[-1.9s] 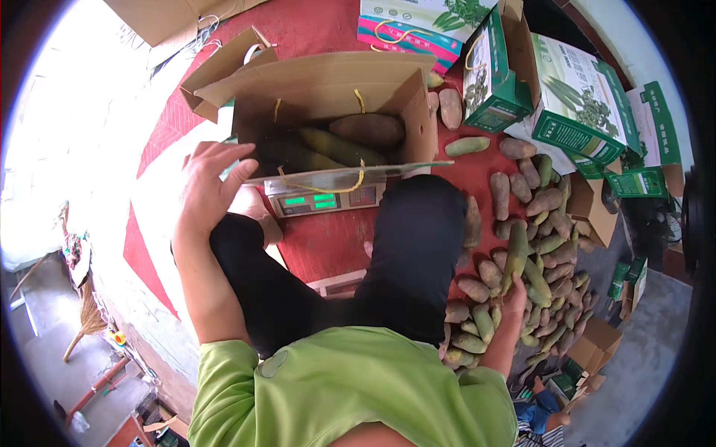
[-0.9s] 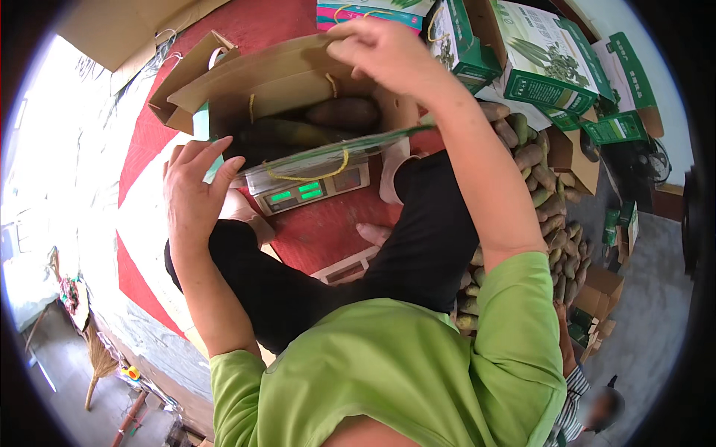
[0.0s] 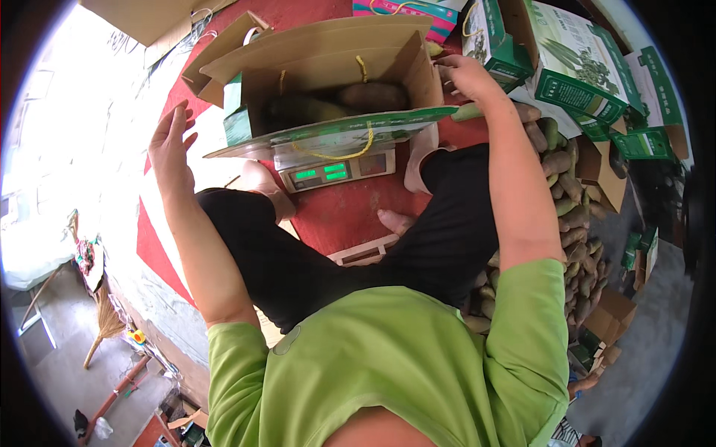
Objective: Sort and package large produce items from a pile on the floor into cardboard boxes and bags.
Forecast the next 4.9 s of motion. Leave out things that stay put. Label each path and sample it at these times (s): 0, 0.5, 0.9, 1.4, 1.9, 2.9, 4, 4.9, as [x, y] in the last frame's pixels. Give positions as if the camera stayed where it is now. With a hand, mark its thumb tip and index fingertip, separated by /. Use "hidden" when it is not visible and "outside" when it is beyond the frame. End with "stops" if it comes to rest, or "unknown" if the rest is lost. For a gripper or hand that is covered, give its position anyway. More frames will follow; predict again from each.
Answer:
green and white cardboard box with yellow handles: [330, 98] [334, 91] [331, 92] [242, 116] [155, 251] [192, 333] stops
green and white cardboard box with yellow handles: [576, 67] [576, 67] [576, 67] [576, 67] [576, 67] [576, 67] [586, 62] [626, 92]
left hand: [179, 106]/[186, 102] [265, 139]/[261, 120] [277, 134]/[280, 129] [179, 161]/[174, 157] [141, 312]/[139, 308] [167, 261]/[165, 256] [299, 148]/[303, 137] [297, 136]/[300, 124]
right hand: [436, 68]/[432, 64] [411, 16]/outside [392, 18]/[392, 13] outside [132, 203]/[134, 191] [152, 214]/[155, 206] [628, 103]/[633, 107] unknown

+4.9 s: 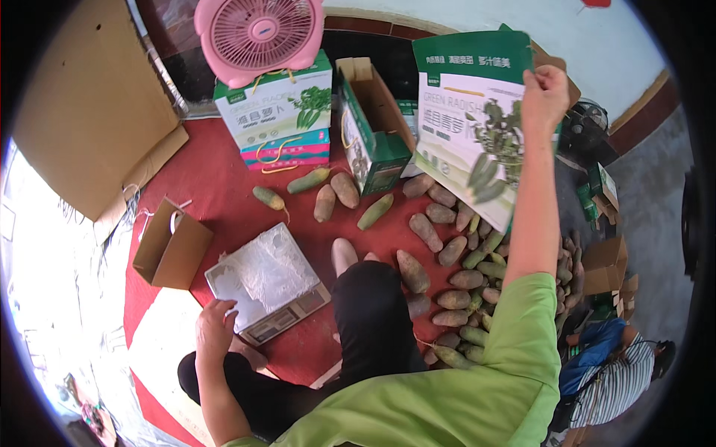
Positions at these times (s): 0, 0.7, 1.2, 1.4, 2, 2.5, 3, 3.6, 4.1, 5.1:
green and white cardboard box with yellow handles: [472, 125] [230, 212] [233, 254] [247, 256] [228, 277] [237, 275] [231, 264] [234, 264] stops
left hand: [234, 315]/[233, 305] [209, 318]/[202, 304] [196, 322]/[172, 302] [220, 322]/[204, 295] [195, 332]/[192, 327] [202, 323]/[200, 312] [200, 322]/[196, 316] [198, 325]/[194, 316] [197, 326]/[192, 317] [213, 338]/[213, 323]
right hand: [525, 71]/[534, 71] [244, 134]/[249, 99] [328, 226]/[321, 217] [343, 229]/[337, 225] [306, 261]/[297, 252] [300, 257]/[296, 249] [396, 281]/[394, 277] [385, 343]/[385, 340] [388, 345]/[388, 341] [400, 314]/[396, 309]

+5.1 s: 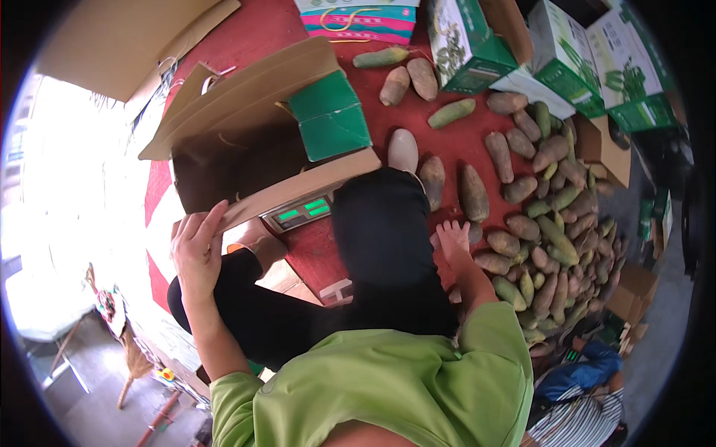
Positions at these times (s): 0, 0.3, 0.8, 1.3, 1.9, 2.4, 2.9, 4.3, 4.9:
green and white cardboard box with yellow handles: [266, 140] [260, 147] [255, 151] [239, 155] [242, 155] [266, 134] [267, 136] [251, 156] [238, 161]
brown radish: [470, 234] [463, 217] [382, 103] [231, 166] hidden hidden hidden hidden hidden
thick brown-green radish: [432, 181] [432, 181] [432, 181] [432, 181] [432, 181] [432, 181] [432, 181] [321, 101] hidden
right hand: [444, 236]/[442, 228] [462, 218]/[478, 202] [455, 112]/[482, 55] [278, 168]/[255, 141] [272, 172]/[261, 152] [440, 109]/[436, 96] [431, 210]/[443, 204] [377, 147]/[372, 75] [246, 180]/[252, 151]

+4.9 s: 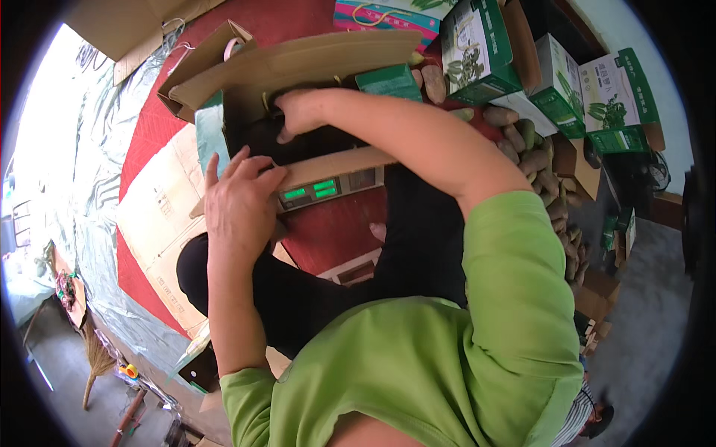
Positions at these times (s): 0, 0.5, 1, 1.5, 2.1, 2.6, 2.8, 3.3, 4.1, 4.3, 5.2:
green and white cardboard box with yellow handles: [302, 117] [315, 110] [326, 105] [335, 100] [316, 112] [309, 119] [307, 119] [305, 119] [321, 104] [325, 106] [327, 107]
purplish brown radish: hidden hidden [407, 240] [390, 236] [432, 240] [485, 110] [398, 48] [299, 134] hidden hidden [320, 118]
plump green radish: hidden hidden hidden hidden hidden hidden hidden hidden [461, 246] [461, 246] [449, 224]
left hand: [267, 185]/[279, 171] [262, 182]/[270, 168] [257, 176]/[258, 165] [257, 184]/[261, 172] [267, 192]/[275, 174] [272, 192]/[279, 176] [272, 190]/[278, 175] [272, 191]/[282, 174] [263, 185]/[269, 170] [261, 183]/[264, 167] [275, 195]/[272, 177]
right hand: [281, 145]/[286, 119] [457, 81]/[443, 63] [417, 228]/[420, 217] [399, 251]/[398, 231] [424, 244]/[433, 226] [481, 144]/[492, 105] [412, 106]/[414, 41] [339, 142]/[320, 113] [473, 124]/[469, 106] [460, 195]/[462, 185] [432, 216]/[432, 209]

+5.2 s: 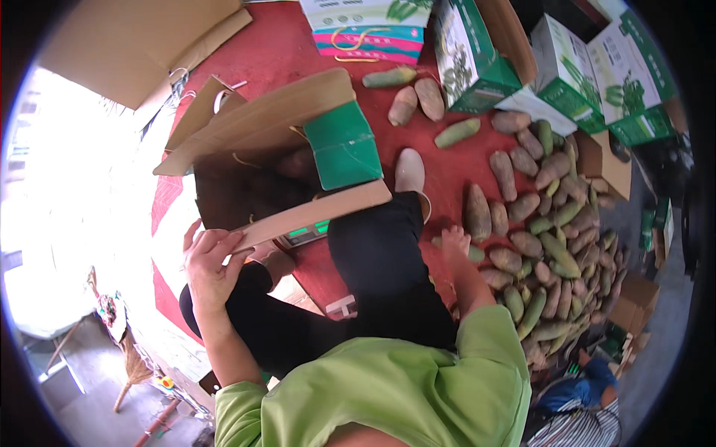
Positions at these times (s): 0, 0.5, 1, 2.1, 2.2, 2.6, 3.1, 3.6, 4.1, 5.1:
green and white cardboard box with yellow handles: [282, 162] [277, 171] [272, 173] [280, 158] [280, 158] [280, 158] [280, 158] [275, 157] [274, 166] [275, 167]
plump green radish: [462, 249] [466, 239] [472, 138] hidden hidden hidden hidden hidden [256, 214] hidden
green radish with long root: [483, 323] [483, 323] [483, 323] [483, 323] [483, 323] [483, 323] [496, 331] [490, 314] [465, 250] [258, 191]
left hand: [243, 249]/[237, 234] [251, 251]/[245, 229] [240, 255]/[237, 231] [231, 239]/[220, 215] [227, 239]/[218, 214] [211, 225]/[205, 208] [204, 219]/[203, 204] [236, 231]/[225, 214] [252, 257]/[241, 233] [247, 252]/[242, 233]
right hand: [446, 241]/[447, 232] [467, 244]/[474, 230] [508, 152]/[531, 116] [461, 215]/[463, 207] [443, 245]/[445, 238] [432, 276]/[437, 271] [466, 294]/[473, 288] [464, 285]/[468, 289] [493, 223]/[487, 231] [287, 148]/[290, 139]

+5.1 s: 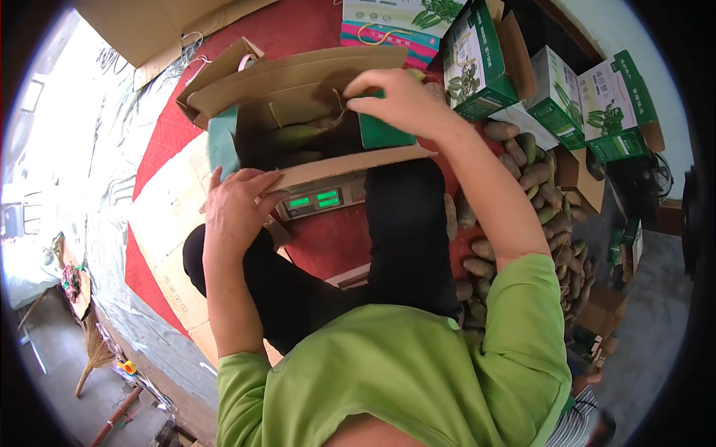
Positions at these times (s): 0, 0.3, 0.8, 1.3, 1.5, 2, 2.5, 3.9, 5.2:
left hand: [279, 194]/[277, 175] [275, 179]/[270, 161] [276, 167]/[267, 144] [276, 162]/[267, 140] [273, 162]/[266, 140] [278, 160]/[272, 138] [274, 162]/[267, 141] [251, 161]/[258, 138] [251, 157]/[258, 138]
right hand: [355, 95]/[352, 91] [472, 125]/[466, 120] [424, 241]/[425, 242] [424, 251]/[428, 251] [424, 251]/[425, 253] [423, 251]/[425, 253] [421, 253]/[422, 253] [420, 252]/[418, 253] [417, 251]/[415, 251]

